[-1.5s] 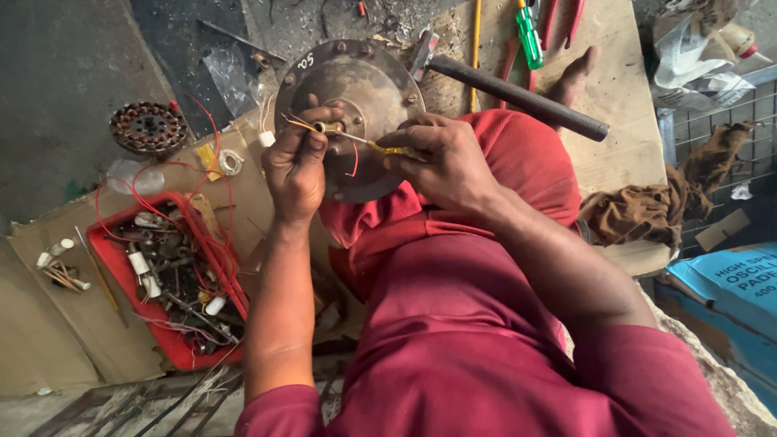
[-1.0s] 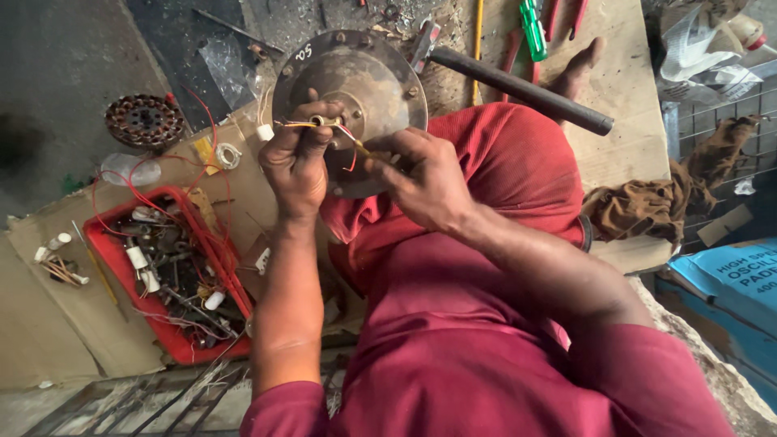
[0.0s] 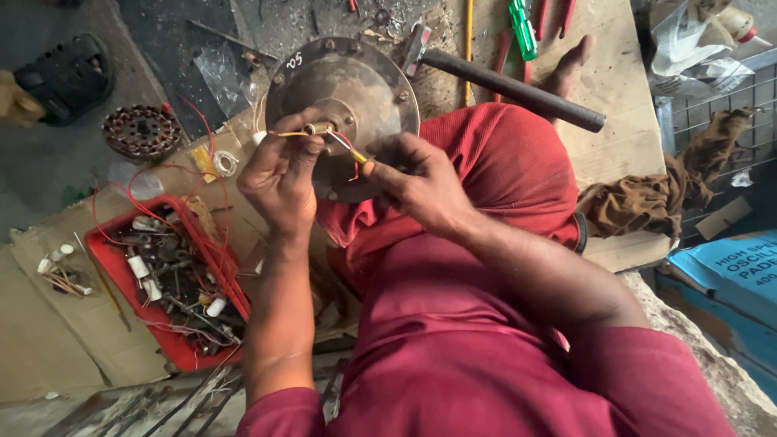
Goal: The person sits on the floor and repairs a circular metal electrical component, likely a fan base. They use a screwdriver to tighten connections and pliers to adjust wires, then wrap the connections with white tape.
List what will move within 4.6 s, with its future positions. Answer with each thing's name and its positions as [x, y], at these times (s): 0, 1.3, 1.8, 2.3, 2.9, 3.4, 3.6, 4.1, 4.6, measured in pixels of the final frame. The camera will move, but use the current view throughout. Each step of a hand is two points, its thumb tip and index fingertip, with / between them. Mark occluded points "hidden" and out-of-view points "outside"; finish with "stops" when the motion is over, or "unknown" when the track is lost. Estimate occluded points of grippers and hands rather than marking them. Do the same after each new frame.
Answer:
small yellow tester screwdriver: [361, 158] [376, 106] [364, 110] [368, 113] [375, 136] [383, 144] [392, 145] [394, 131] [396, 116]
left hand: [316, 136]/[304, 116] [319, 126]/[317, 110] [323, 126]/[307, 116] [328, 131]/[317, 120] [341, 147]/[328, 121] [338, 147]/[330, 132] [342, 151]/[334, 147] [325, 169]/[328, 152] [346, 148]/[343, 149]
right hand: [369, 165]/[369, 161] [377, 101]/[376, 101] [367, 105]/[364, 94] [370, 120]/[364, 98] [382, 153]/[371, 140] [384, 163]/[370, 144] [391, 163]/[373, 153] [414, 189]/[392, 183] [407, 142]/[404, 124]

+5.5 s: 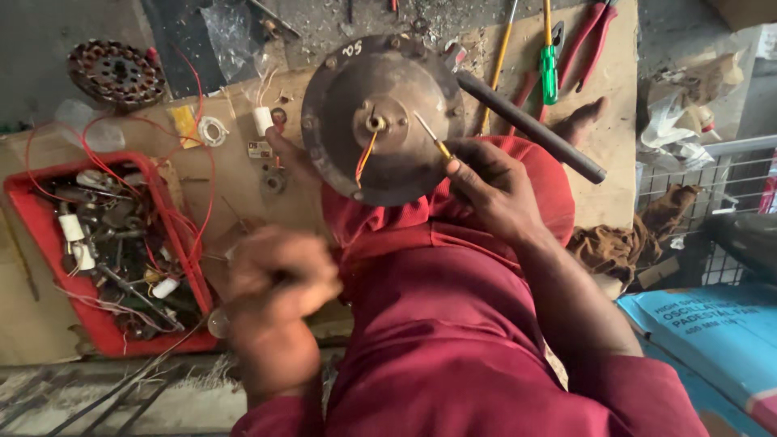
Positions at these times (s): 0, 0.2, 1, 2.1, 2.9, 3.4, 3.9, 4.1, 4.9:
small yellow tester screwdriver: [444, 149] [442, 153] [412, 171] [420, 140] [424, 134] [402, 140] [401, 143] [402, 146] [393, 123]
left hand: [312, 256]/[332, 246] [306, 158]/[297, 127] [385, 137]/[380, 108] [386, 140]/[378, 110] [373, 137]/[370, 115] [373, 137]/[370, 116] [376, 141]/[375, 114] [374, 139]/[375, 124] [379, 132]/[376, 129]
right hand: [452, 163]/[444, 151] [454, 165]/[443, 156] [427, 181]/[410, 167] [432, 150]/[424, 133] [443, 137]/[436, 137] [413, 149]/[401, 131] [410, 157]/[402, 140] [415, 157]/[407, 146] [370, 139]/[376, 112]

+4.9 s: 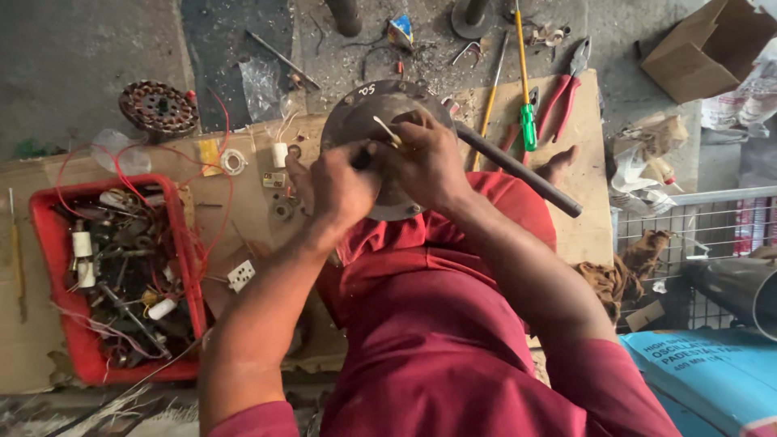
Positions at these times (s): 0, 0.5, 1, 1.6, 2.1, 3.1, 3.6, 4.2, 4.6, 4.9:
small yellow tester screwdriver: [396, 140] [393, 142] [426, 114] [547, 57] [578, 35] [555, 125] [502, 131] [501, 131] [493, 129] [477, 124]
cream plastic capacitor clip: [549, 35] [549, 35] [549, 35] [549, 35] [565, 24] [433, 123] [430, 121] [432, 119] [434, 130] [425, 144]
left hand: [383, 150]/[380, 150] [378, 165]/[391, 176] [347, 217]/[344, 224] [349, 236]/[343, 246] [354, 229]/[339, 232] [418, 130]/[429, 120] [410, 136]/[416, 125] [415, 142]/[421, 128] [421, 154]/[427, 135] [415, 146]/[425, 129]
right hand: [377, 150]/[383, 131] [371, 147]/[381, 133] [409, 124]/[422, 125] [534, 62]/[539, 60] [552, 45]/[557, 44] [503, 132]/[507, 131] [458, 139]/[451, 125] [456, 138]/[449, 136] [444, 140]/[456, 127] [442, 145]/[440, 117]

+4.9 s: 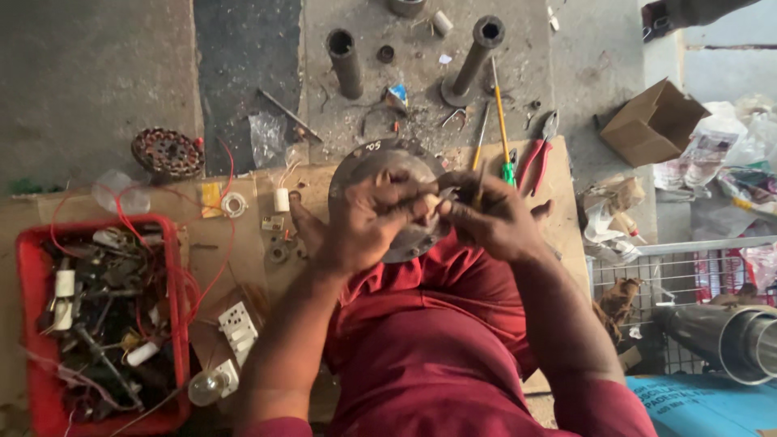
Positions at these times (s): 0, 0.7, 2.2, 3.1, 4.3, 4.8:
small yellow tester screwdriver: [478, 189] [531, 204] [429, 192] [423, 228] [412, 222] [414, 227]
cream plastic capacitor clip: [433, 205] [495, 186] [394, 195] stops
left hand: [425, 207]/[435, 192] [401, 201]/[399, 186] [399, 215]/[385, 194] [394, 199]/[386, 187] [392, 202]/[376, 197] [390, 204]/[372, 196]
right hand: [447, 206]/[444, 182] [504, 197]/[505, 190] [404, 208]/[409, 202] [433, 238]/[435, 218] [421, 235]/[417, 216] [418, 232]/[416, 231]

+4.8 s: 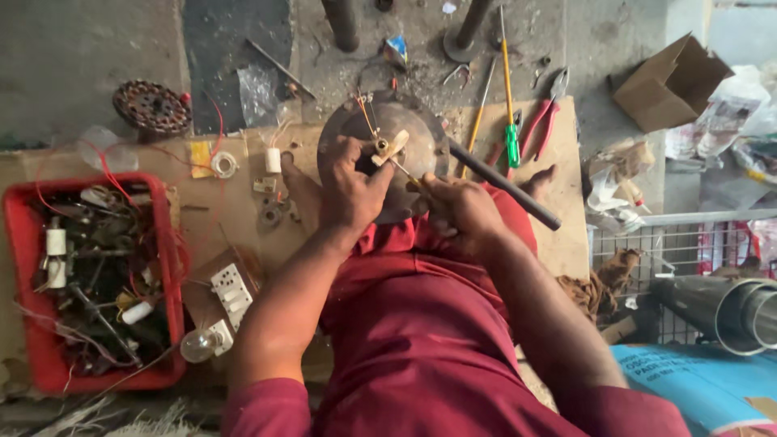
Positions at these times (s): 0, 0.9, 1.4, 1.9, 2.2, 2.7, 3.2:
small yellow tester screwdriver: [416, 183] [408, 174] [408, 174] [417, 170] [532, 143] [488, 62] hidden
round metal fan motor with shaft and wires: [384, 157] [378, 156] [378, 147] [387, 148] [390, 155] [392, 132] [392, 132]
cream plastic capacitor clip: [392, 147] [387, 143] [388, 140] [397, 138] [396, 162] [393, 112] [393, 112]
left hand: [391, 157]/[372, 148] [392, 154]/[384, 138] [388, 149]/[384, 132] [396, 149]/[388, 125] [380, 146]/[390, 108] [337, 154]/[328, 147] [322, 104]/[308, 100]
right hand: [420, 188]/[418, 188] [412, 192]/[411, 175] [414, 180]/[412, 171] [427, 177]/[418, 178] [538, 151]/[520, 158] [467, 62]/[468, 68] outside

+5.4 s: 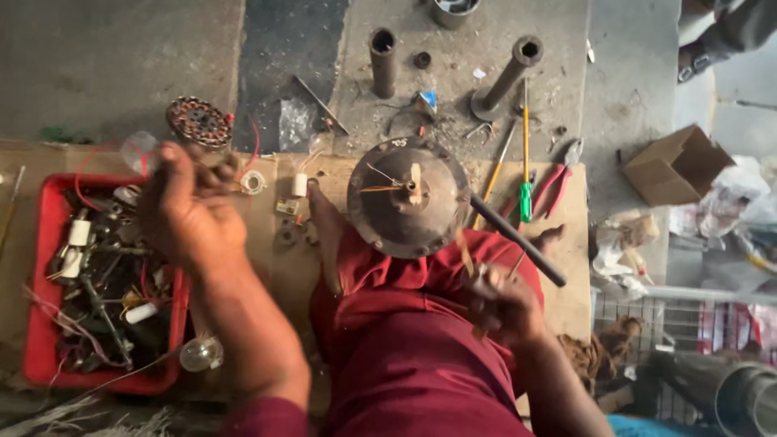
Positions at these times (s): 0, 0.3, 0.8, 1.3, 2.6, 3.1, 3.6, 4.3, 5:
small yellow tester screwdriver: [515, 269] [491, 255] [459, 266] [451, 275] [436, 240] [444, 236] [473, 205] [438, 187] [417, 195]
cream plastic capacitor clip: [415, 182] [415, 182] [415, 182] [415, 182] [415, 182] [415, 182] [415, 182] [408, 180] [397, 189]
white cylindrical capacitor with leads: [483, 285] [461, 258] [436, 255] [433, 259] [384, 254] [387, 250] [389, 211] [363, 208] [371, 187]
left hand: [197, 128]/[220, 138] [390, 194]/[401, 198] [444, 215]/[447, 215] [448, 216]/[445, 217] [336, 250]/[342, 246] [375, 251]/[376, 236] [390, 211]/[388, 186] [354, 218]/[359, 202] [378, 190]/[366, 180]
right hand: [490, 268]/[463, 273] [480, 254]/[452, 257] [454, 260]/[432, 255] [442, 268]/[424, 257] [408, 259]/[408, 241] [417, 254]/[418, 231] [445, 205]/[441, 214] [407, 203]/[409, 187] [389, 211]/[395, 192]

